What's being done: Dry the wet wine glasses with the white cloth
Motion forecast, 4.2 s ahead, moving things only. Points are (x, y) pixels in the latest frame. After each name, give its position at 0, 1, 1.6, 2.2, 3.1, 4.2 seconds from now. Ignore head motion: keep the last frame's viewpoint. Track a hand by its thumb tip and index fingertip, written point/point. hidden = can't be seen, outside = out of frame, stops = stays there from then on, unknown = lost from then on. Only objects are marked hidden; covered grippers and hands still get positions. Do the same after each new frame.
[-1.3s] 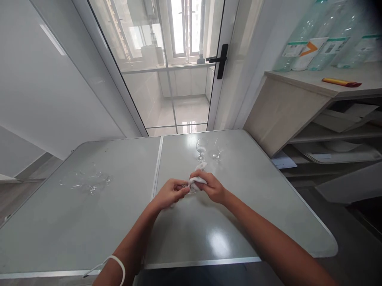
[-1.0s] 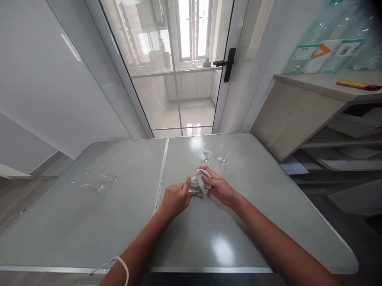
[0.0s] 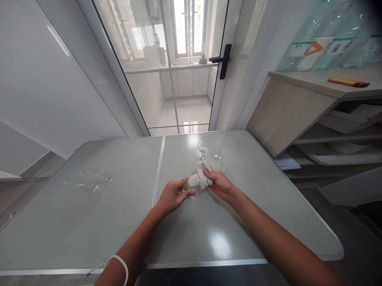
white cloth: (203, 177) (191, 178) (197, 184) (209, 174) (193, 184) (199, 182)
clear wine glass: (193, 184) (196, 187) (196, 189) (202, 188) (196, 178) (185, 182)
left hand: (194, 191)/(192, 185) (196, 192)/(196, 201) (188, 193)/(189, 195) (197, 196)/(190, 203) (193, 194)/(197, 196) (184, 185)/(182, 172)
right hand: (203, 168)/(202, 171) (201, 192)/(196, 169) (197, 189)/(192, 179) (215, 164)/(214, 160) (192, 184)/(193, 175) (197, 175)/(197, 180)

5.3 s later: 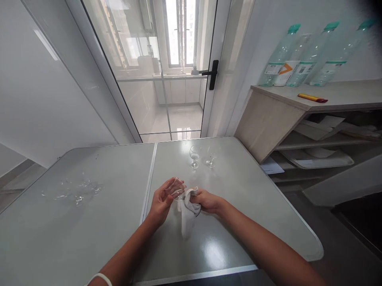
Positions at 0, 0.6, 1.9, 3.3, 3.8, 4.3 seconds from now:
white cloth: (189, 209) (190, 188) hidden (193, 190) hidden hidden
clear wine glass: (177, 190) (176, 187) (186, 199) (171, 185) (175, 187) (183, 185)
left hand: (173, 197)/(176, 179) (176, 193)/(172, 178) (185, 205)/(182, 188) (172, 191)/(162, 176) (179, 190)/(169, 175) (185, 193)/(173, 173)
right hand: (185, 199)/(188, 202) (188, 185)/(187, 188) unknown

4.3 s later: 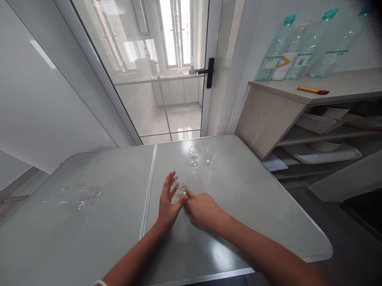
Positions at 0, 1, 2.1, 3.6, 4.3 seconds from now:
white cloth: hidden (229, 215) (179, 203) (190, 188) (187, 190)
clear wine glass: (183, 187) (232, 177) stops
clear wine glass: (91, 190) (91, 190) (86, 191) (179, 190) (179, 193)
left hand: (185, 195)/(172, 175) (168, 189)/(174, 187) (98, 186)/(89, 187) (179, 196)/(177, 178) (177, 201)/(182, 183)
right hand: (193, 210)/(185, 201) (225, 192)/(222, 193) (185, 209)/(185, 212) (190, 202)/(184, 193) (185, 200)/(184, 186)

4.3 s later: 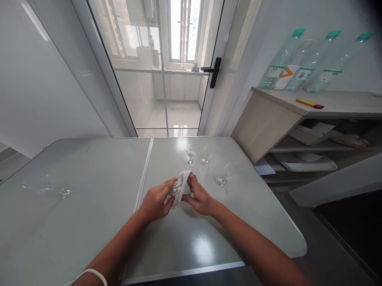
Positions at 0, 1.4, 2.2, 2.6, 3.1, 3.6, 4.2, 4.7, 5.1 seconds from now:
white cloth: (184, 185) (186, 186) (185, 196) (184, 194) (187, 193) (194, 183) (195, 186) (196, 165) (188, 172)
clear wine glass: (177, 188) (180, 193) (182, 193) (174, 204) (181, 191) (187, 186) (186, 189) (183, 180) (179, 177)
left hand: (171, 195)/(179, 178) (175, 198)/(180, 192) (172, 201)/(184, 184) (177, 195)/(176, 205) (178, 197)/(182, 185) (180, 191)/(180, 197) (180, 194)/(183, 193) (174, 189)/(178, 191) (174, 183)/(179, 190)
right hand: (180, 195)/(181, 181) (182, 198)/(179, 183) (184, 186)/(180, 182) (187, 201)/(179, 200) (182, 186)/(181, 184) (194, 182)/(191, 175) (197, 179)/(192, 176) (209, 168)/(203, 164) (192, 178)/(184, 166)

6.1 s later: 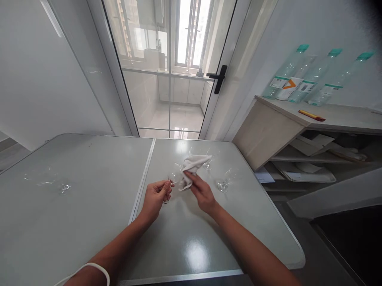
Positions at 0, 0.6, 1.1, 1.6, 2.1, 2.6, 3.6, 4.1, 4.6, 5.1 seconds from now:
white cloth: (192, 168) (191, 191) (191, 195) (178, 190) (177, 204) (178, 202) (178, 198) (176, 196) (183, 202) (183, 190)
clear wine glass: (178, 178) (186, 193) (187, 182) (182, 184) (173, 184) (175, 185) (171, 183) (163, 178) (167, 181) (173, 192)
left hand: (173, 183)/(173, 193) (185, 204)/(183, 208) (179, 189)/(179, 198) (180, 192)/(172, 202) (173, 184)/(173, 173) (169, 188)/(173, 175) (167, 191)/(169, 173) (158, 182)/(159, 168) (157, 176)/(164, 171) (176, 202)/(169, 180)
right hand: (190, 184)/(182, 176) (189, 182)/(187, 188) (198, 173)/(189, 181) (180, 188)/(177, 185) (175, 196)/(172, 200) unknown

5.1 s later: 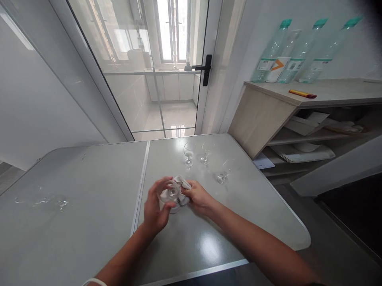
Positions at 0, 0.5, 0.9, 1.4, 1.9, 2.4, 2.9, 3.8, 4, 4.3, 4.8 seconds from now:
white cloth: (181, 189) (183, 198) (179, 212) (186, 205) (195, 190) (195, 188) (170, 216) (180, 182) (181, 174) (174, 199) (171, 197)
clear wine glass: (168, 194) (161, 183) (165, 182) (188, 178) (204, 169) (201, 170) stops
clear wine glass: (49, 200) (49, 200) (49, 200) (49, 200) (49, 200) (49, 200) (8, 222) (162, 185) (168, 188) (169, 199) (168, 195)
left hand: (174, 203)/(164, 181) (170, 189)/(156, 175) (172, 186)/(161, 173) (171, 184)/(163, 172) (166, 183)/(165, 176) (153, 180)/(155, 174) (46, 202)/outside (162, 192)/(159, 174) (169, 199)/(167, 182) (167, 208)/(170, 189) (167, 204)/(167, 187)
right hand: (177, 189)/(178, 191) (184, 199)/(186, 200) (182, 212)/(169, 198) (193, 204)/(185, 184) (202, 195)/(200, 177) (205, 194)/(202, 185) (176, 210)/(172, 208) (187, 178)/(185, 173) (180, 190)/(178, 184) (176, 207)/(170, 182) (177, 191)/(168, 178)

